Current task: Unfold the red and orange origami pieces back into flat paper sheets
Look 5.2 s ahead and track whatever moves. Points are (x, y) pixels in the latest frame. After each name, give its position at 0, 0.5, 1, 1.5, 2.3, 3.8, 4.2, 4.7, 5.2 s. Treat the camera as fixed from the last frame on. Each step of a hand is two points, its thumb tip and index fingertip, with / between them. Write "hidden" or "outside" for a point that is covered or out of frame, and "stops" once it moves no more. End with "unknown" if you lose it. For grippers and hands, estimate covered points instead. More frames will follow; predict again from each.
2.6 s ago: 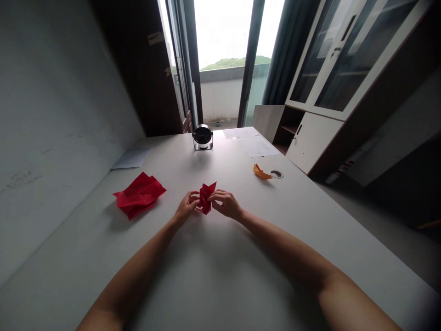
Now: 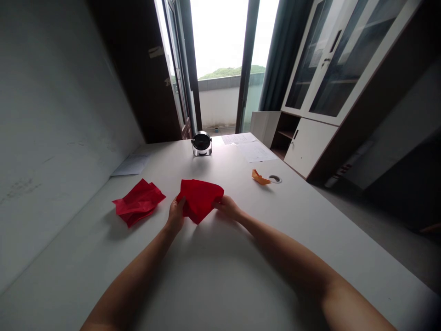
red origami paper: (199, 199) (202, 197) (204, 194) (205, 190) (207, 185) (161, 187) (141, 201) (135, 203) (136, 200)
left hand: (185, 196)/(187, 194) (183, 196)/(182, 198) (194, 201)/(193, 200) (193, 201)/(190, 201) (184, 199)/(182, 202) (142, 189)/(146, 190) (120, 206)/(122, 210) (111, 208)/(115, 209) unknown
right hand: (212, 203)/(215, 204) (219, 193)/(221, 195) (220, 191)/(222, 193) (222, 189)/(223, 192) (226, 187)/(228, 190) (220, 191)/(221, 195) stops

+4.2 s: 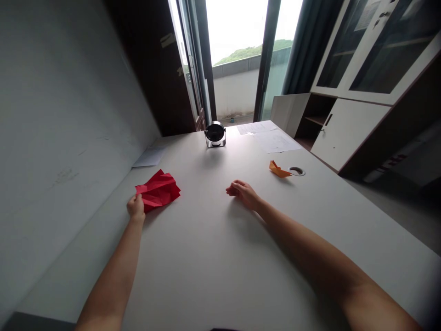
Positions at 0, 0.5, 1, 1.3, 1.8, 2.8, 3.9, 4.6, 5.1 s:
orange origami paper: (278, 171) (278, 171) (278, 171) (278, 171) (278, 171) (218, 188) (217, 191) (215, 196) (212, 197)
right hand: (232, 184)/(233, 187) (233, 184)/(233, 187) (233, 184)/(233, 187) (233, 184)/(233, 187) (235, 181)/(235, 185) (227, 192)/(224, 192) (226, 196)/(224, 196) (226, 195)/(224, 196) (227, 192)/(224, 193)

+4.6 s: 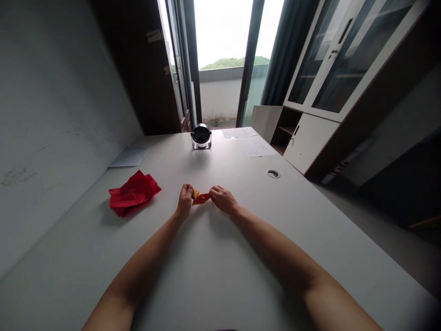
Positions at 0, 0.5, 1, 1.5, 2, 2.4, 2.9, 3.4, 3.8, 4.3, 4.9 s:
orange origami paper: (201, 198) (198, 198) (205, 201) (207, 199) (210, 193) (209, 189) (210, 194) (207, 196) (209, 197) (206, 196) (204, 195)
right hand: (212, 196)/(210, 197) (213, 193)/(210, 194) (216, 191)/(214, 192) (216, 190)/(214, 191) (215, 190)/(213, 189) (213, 191)/(213, 184) (217, 187)/(217, 190) (217, 193)/(215, 189) (218, 187)/(217, 187) (220, 184)/(223, 186) (213, 191)/(212, 192)

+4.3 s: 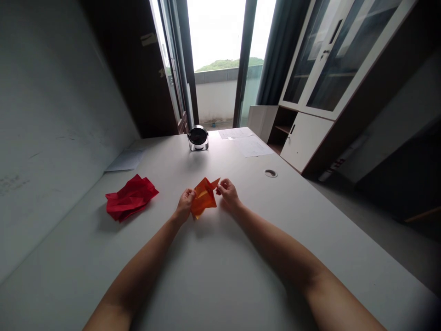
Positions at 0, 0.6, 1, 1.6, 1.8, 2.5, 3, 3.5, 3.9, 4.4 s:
orange origami paper: (203, 198) (201, 197) (204, 197) (204, 190) (205, 188) (208, 189) (208, 192) (203, 190) stops
left hand: (196, 191)/(194, 196) (193, 191)/(192, 195) (197, 192)/(195, 196) (189, 189)/(188, 193) (188, 188)/(188, 192) (199, 193)/(196, 193) (199, 195)/(199, 194) (186, 190)/(186, 191) (188, 190)/(183, 186) (192, 191)/(193, 190)
right hand: (217, 185)/(221, 187) (211, 193)/(209, 194) (212, 192)/(211, 190) (224, 182)/(225, 185) (225, 181)/(226, 184) (216, 185)/(213, 186) (212, 191)/(212, 192) (214, 189)/(213, 189) (214, 190)/(214, 190) (214, 191)/(216, 187)

